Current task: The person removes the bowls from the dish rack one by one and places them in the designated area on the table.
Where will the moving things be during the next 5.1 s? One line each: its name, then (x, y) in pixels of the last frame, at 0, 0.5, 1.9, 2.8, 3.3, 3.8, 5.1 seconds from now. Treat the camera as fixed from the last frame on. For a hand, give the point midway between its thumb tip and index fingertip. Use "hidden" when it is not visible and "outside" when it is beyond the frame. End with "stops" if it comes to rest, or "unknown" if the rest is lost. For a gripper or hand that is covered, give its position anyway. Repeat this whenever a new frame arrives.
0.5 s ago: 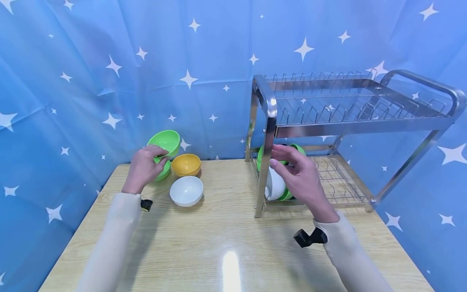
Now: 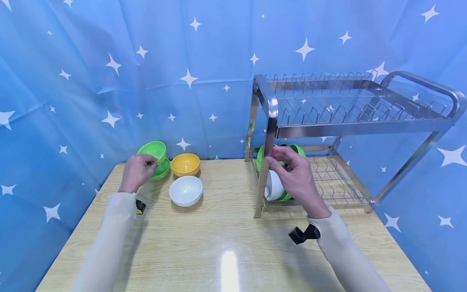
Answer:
green plastic bowl: (152, 154) (154, 162) (157, 165) (153, 166) stops
left hand: (163, 163) (165, 171) (171, 166) (199, 156) (227, 159) (254, 158) (274, 150)
right hand: (274, 156) (274, 157) (273, 157) (273, 158) (273, 159) (274, 160) (309, 170)

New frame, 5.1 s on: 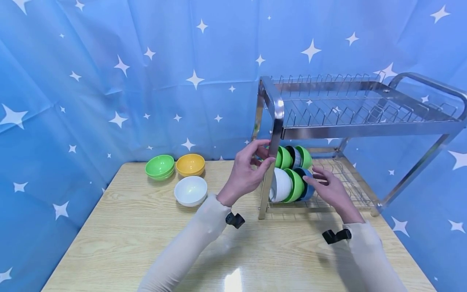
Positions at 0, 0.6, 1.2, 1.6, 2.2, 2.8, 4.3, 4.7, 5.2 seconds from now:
blue plastic bowl: (306, 184) (306, 184) (305, 184) (306, 181) (313, 167) (303, 166) (264, 204) (253, 197) (249, 200)
left hand: (280, 151) (280, 152) (279, 153) (279, 154) (278, 156) (278, 157) (250, 181) (254, 216) (250, 226)
right hand: (315, 171) (316, 180) (315, 178) (314, 177) (321, 167) (323, 164) (286, 192) (273, 187) (271, 190)

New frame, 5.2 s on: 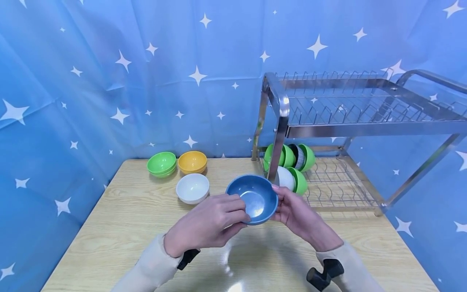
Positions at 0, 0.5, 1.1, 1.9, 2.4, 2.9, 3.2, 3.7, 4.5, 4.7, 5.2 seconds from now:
blue plastic bowl: (252, 200) (241, 186) (204, 163) (159, 165) (152, 180) (156, 189) (157, 191) (157, 192) (160, 192) (155, 193) (155, 193)
left hand: (253, 226) (242, 211) (210, 183) (169, 181) (163, 194) (166, 203) (167, 206) (167, 206) (172, 191) (175, 185) (199, 177)
right hand: (275, 190) (274, 184) (293, 173) (282, 160) stops

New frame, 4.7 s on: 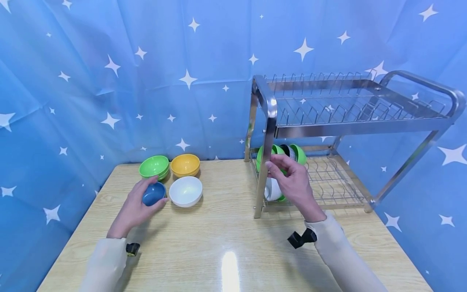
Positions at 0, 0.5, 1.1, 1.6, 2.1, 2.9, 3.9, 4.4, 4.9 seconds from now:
green plastic bowl: (282, 198) (282, 198) (282, 198) (282, 198) (282, 198) (282, 198) (280, 181) stops
left hand: (168, 188) (191, 179) (220, 167) (240, 158) (265, 155) (273, 149) (273, 151) stops
right hand: (272, 162) (273, 162) (273, 162) (273, 163) (285, 159) (297, 171) (298, 180) stops

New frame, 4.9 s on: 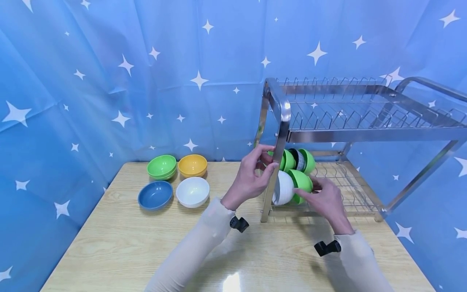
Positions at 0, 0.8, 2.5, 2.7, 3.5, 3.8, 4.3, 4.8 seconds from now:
green plastic bowl: (301, 186) (310, 179) hidden (295, 202) (269, 204) (264, 203) (250, 197) (229, 175)
left hand: (283, 157) (283, 158) (278, 166) (275, 179) (266, 231) (262, 230) (249, 222) (230, 195)
right hand: (308, 183) (321, 178) unknown

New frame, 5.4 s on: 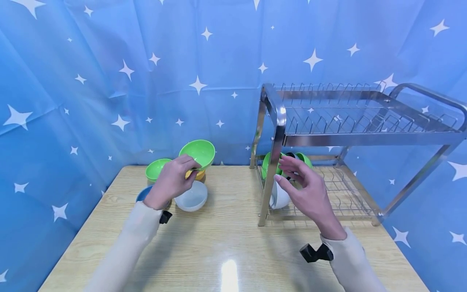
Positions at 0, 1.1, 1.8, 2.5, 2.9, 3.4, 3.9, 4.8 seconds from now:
green plastic bowl: (197, 155) (166, 156) (160, 164) (162, 167) (162, 167) (162, 166) (158, 166) (158, 166)
left hand: (205, 172) (173, 167) (168, 174) (170, 176) (171, 177) (174, 171) (186, 166) (221, 173)

